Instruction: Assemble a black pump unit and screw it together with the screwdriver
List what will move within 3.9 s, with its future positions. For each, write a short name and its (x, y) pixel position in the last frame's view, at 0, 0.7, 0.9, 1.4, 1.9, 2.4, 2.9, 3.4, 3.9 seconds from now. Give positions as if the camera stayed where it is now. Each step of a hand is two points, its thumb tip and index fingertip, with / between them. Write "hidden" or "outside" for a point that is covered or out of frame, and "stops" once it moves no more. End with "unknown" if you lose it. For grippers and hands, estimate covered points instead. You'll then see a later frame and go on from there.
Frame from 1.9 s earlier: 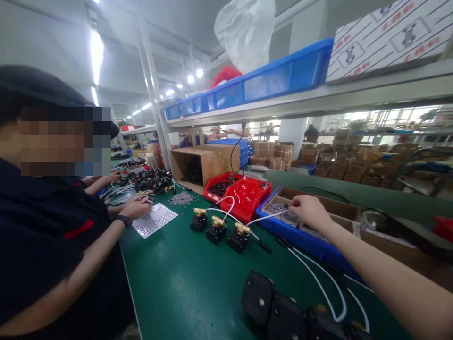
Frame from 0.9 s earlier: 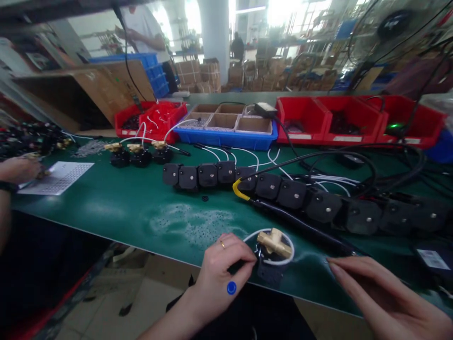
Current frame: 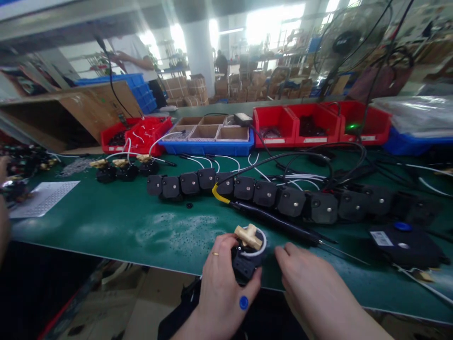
black pump unit with brass fitting: (247, 255) (242, 254) (243, 253) (242, 254) (235, 254) (230, 265) (214, 275) (216, 287) (216, 287)
black electric screwdriver with yellow cable sleeve: (276, 223) (276, 223) (276, 223) (276, 223) (276, 223) (263, 217) (297, 208) (339, 270) (314, 283)
left hand: (249, 266)/(240, 243) (234, 274)/(237, 241) (234, 273)/(238, 240) (234, 273)/(235, 244) (233, 272)/(230, 247) (255, 306)/(229, 247) (254, 274)/(235, 232) unknown
right hand: (297, 266)/(279, 262) (262, 242)/(258, 247) (263, 242)/(257, 249) (268, 253)/(253, 246) (277, 232)/(269, 221) (268, 228)/(268, 226) (280, 218)/(296, 206) (345, 203)/(282, 202) (338, 202)/(261, 218)

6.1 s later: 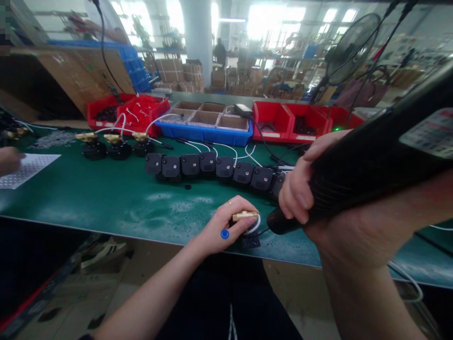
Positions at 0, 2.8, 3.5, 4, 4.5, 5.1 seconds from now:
black electric screwdriver with yellow cable sleeve: (368, 162) hidden hidden hidden hidden (365, 182)
left hand: (255, 218)/(258, 218) (263, 242)/(268, 222) (268, 231)/(264, 217) (268, 233)/(269, 218) stops

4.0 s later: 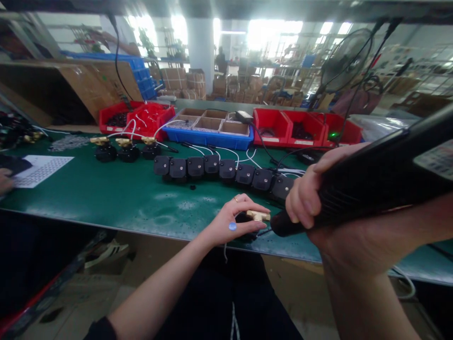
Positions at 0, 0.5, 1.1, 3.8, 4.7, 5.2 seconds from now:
black pump unit with brass fitting: (252, 226) (252, 226) (252, 225) (259, 232) (238, 226) (227, 222)
black electric screwdriver with yellow cable sleeve: (368, 178) (340, 181) (334, 170) (375, 195) (266, 208) (273, 208)
left hand: (268, 227)/(269, 214) (268, 227)/(269, 216) (267, 227)/(270, 217) (273, 237)/(272, 209) (240, 216)/(238, 196) (212, 198)/(219, 199)

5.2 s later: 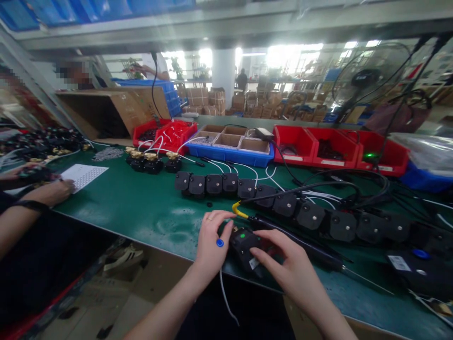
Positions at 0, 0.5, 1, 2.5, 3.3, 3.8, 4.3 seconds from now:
black pump unit with brass fitting: (246, 249) (244, 260) (240, 257) (285, 278) (293, 279) stops
small black round cap: (209, 204) (209, 204) hidden (304, 276) hidden hidden hidden
left hand: (230, 220)/(238, 221) (253, 286)/(246, 236) (240, 280)/(242, 237) (286, 296)/(299, 254) (289, 295)/(306, 249) (289, 298)/(304, 250) (286, 299)/(305, 247)
right hand: (252, 248)/(249, 237) (218, 207)/(211, 206) (203, 201)/(205, 199) (312, 286)/(309, 279) (302, 282)/(297, 281) (293, 273)/(298, 289) (287, 270)/(302, 290)

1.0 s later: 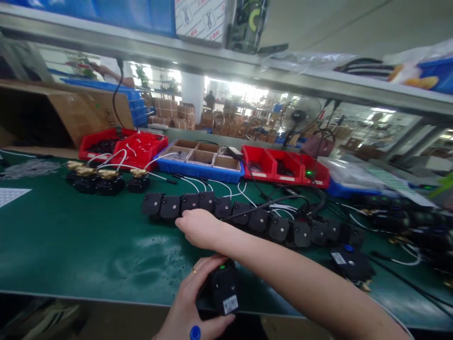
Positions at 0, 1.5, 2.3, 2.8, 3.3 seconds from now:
black pump unit with brass fitting: (224, 287) (270, 300) (278, 300) stops
left hand: (226, 316)/(226, 263) (272, 319)/(279, 271) (274, 317)/(284, 265) (274, 321)/(282, 266) (272, 323)/(282, 263)
right hand: (179, 226)/(182, 223) (295, 303)/(292, 297) (288, 302)/(282, 301) (278, 294)/(282, 309) (273, 292)/(286, 309)

